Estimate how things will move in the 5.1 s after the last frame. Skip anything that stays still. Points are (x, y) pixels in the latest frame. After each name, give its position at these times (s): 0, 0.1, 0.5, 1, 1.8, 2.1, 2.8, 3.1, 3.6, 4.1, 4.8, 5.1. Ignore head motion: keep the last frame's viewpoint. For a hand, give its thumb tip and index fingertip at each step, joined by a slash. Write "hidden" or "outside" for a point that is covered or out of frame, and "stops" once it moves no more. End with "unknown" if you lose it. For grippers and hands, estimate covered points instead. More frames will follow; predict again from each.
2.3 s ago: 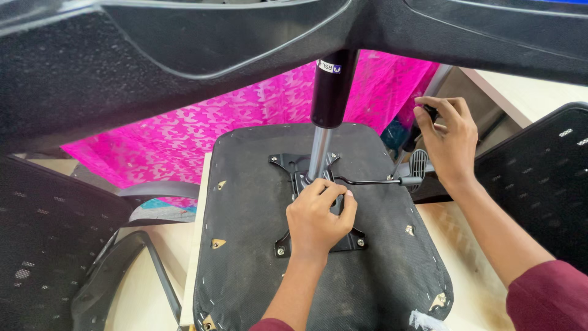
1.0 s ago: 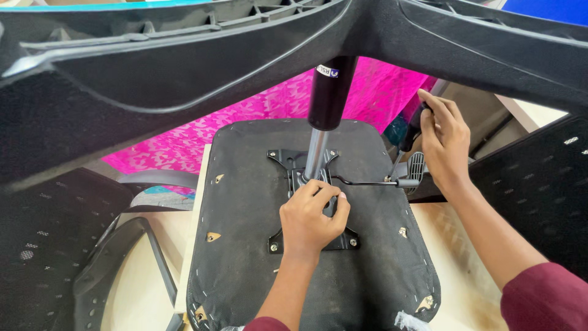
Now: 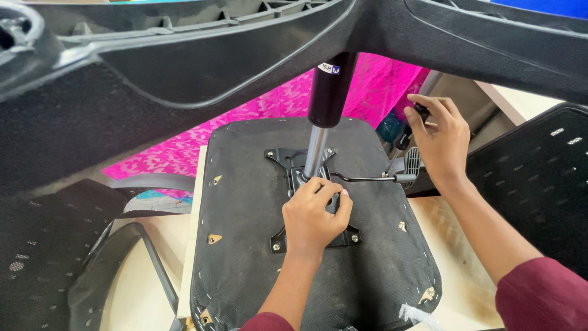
right hand: (408, 110)/(409, 95) (412, 108)/(412, 95) (418, 104)/(421, 87) (415, 104)/(415, 89) (411, 108)/(418, 96) (413, 107)/(417, 90) (411, 104)/(413, 90) (416, 107)/(417, 86) (413, 109)/(416, 102) (412, 108)/(413, 88) (409, 109)/(412, 92) (417, 106)/(418, 85)

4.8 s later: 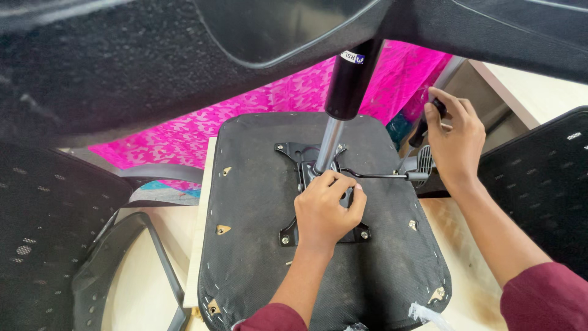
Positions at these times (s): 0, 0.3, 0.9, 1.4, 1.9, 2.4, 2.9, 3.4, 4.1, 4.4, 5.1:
right hand: (427, 104)/(431, 87) (436, 102)/(438, 80) (448, 104)/(454, 84) (435, 111)/(445, 98) (440, 109)/(446, 85) (432, 108)/(441, 97) (435, 105)/(438, 82) (427, 107)/(434, 97) (433, 105)/(434, 91) (429, 108)/(435, 95) (434, 112)/(437, 92)

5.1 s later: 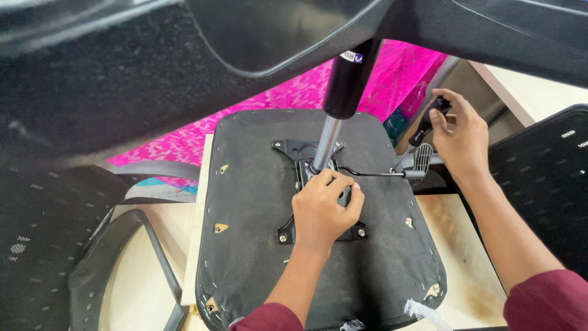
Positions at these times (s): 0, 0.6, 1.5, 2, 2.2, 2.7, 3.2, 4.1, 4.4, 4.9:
black-handled screwdriver: (418, 137) (423, 139) (364, 173) (277, 221) (254, 234) (210, 262) (184, 278) (206, 325) (201, 324) (204, 312)
silver screw: (392, 170) (381, 182) stops
silver screws: hidden hidden (290, 263) (221, 274) (204, 296) (200, 305) (198, 304) (220, 289) (204, 294) (210, 289)
left hand: (354, 184)/(351, 184) (355, 185)/(352, 182) (297, 267)/(290, 257) (222, 282)/(220, 266) (208, 299)/(200, 293) (206, 305)/(196, 304) (206, 304)/(196, 302) (210, 324)/(204, 294) (209, 324)/(203, 294) (208, 312)/(204, 290)
right hand: (432, 113)/(436, 93) (431, 113)/(454, 101) (391, 146)/(419, 111) (284, 201)/(298, 155) (254, 217)/(264, 171) (201, 247)/(204, 197) (171, 270)/(165, 217) (196, 329)/(191, 304) outside/(215, 289) (215, 312)/(232, 280)

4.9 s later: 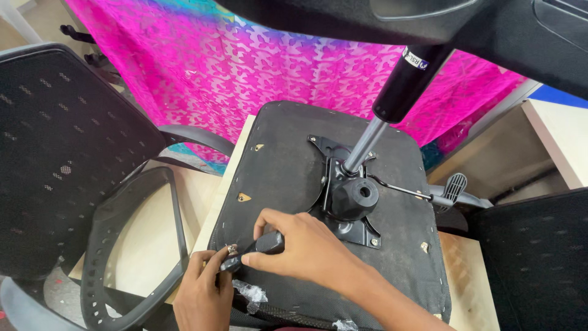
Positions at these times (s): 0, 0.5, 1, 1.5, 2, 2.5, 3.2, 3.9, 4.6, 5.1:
black-handled screwdriver: (236, 260) (270, 205) (281, 205) (270, 208) (246, 221) (246, 224) (241, 225) (248, 223) (215, 251) (196, 253)
silver screws: (231, 248) (224, 255) (216, 254) (224, 258) (223, 254) (222, 263) (221, 262) (227, 260) (218, 275) (212, 287)
left hand: (225, 269)/(227, 247) (230, 257)/(227, 248) (217, 261)/(213, 253) (226, 265)/(226, 247) (227, 262)/(219, 249) (229, 266)/(222, 256) (228, 268)/(225, 256) (232, 266)/(226, 256) (230, 279)/(224, 265) (236, 283)/(231, 253)
right hand: (247, 262)/(265, 241) (275, 183)/(283, 182) (287, 181)/(294, 182) (273, 191)/(282, 181) (238, 226)/(250, 179) (235, 228)/(240, 174) (229, 218)/(232, 180) (236, 207)/(239, 165) (202, 274)/(188, 231) (199, 261)/(167, 231)

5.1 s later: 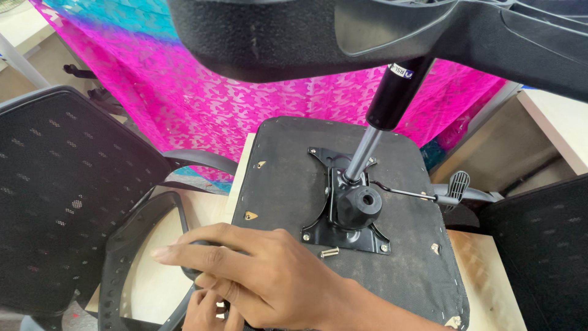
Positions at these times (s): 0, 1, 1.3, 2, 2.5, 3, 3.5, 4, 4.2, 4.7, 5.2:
black-handled screwdriver: (197, 272) (207, 256) (206, 254) (207, 267) (208, 264) (224, 268) (216, 265) (230, 266) (220, 266) (222, 254) (235, 251)
left hand: (244, 299)/(236, 269) (245, 290)/(238, 272) (244, 292)/(236, 275) (238, 299)/(239, 280) (241, 295)/(231, 273) (241, 295)/(231, 275) (241, 295)/(232, 271) (240, 291)/(231, 274) (242, 293)/(230, 273) (244, 287)/(233, 277) (249, 283)/(225, 263)
right hand: (200, 279)/(167, 254) (213, 262)/(189, 228) (210, 263)/(188, 227) (205, 276)/(177, 235) (220, 268)/(189, 242) (211, 284)/(195, 245) (219, 271)/(196, 238) (214, 286)/(202, 243) (211, 279)/(195, 242) (225, 258)/(202, 224) (218, 259)/(209, 220)

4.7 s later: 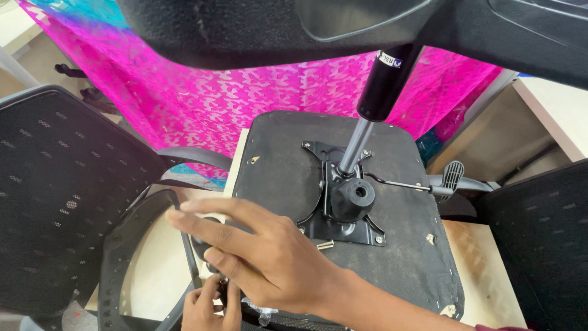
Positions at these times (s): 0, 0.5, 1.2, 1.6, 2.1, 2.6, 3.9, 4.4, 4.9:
black-handled screwdriver: (206, 253) (220, 249) (201, 242) (209, 242) (192, 240) (204, 242) (216, 236) (222, 250) (211, 252)
left hand: (241, 284)/(230, 274) (244, 280)/(219, 261) (221, 265)/(186, 239) (222, 266)/(188, 242) (219, 261)/(199, 245) (225, 266)/(199, 244) (227, 262)/(212, 244) (236, 267)/(201, 248) (231, 264)/(207, 247)
right hand: (210, 256)/(184, 223) (203, 258)/(192, 219) (188, 259)/(175, 225) (190, 261)/(181, 226) (193, 241)/(170, 202) (197, 260)/(182, 225) (220, 244)/(198, 216) (217, 268)/(203, 235) (215, 263)/(193, 234)

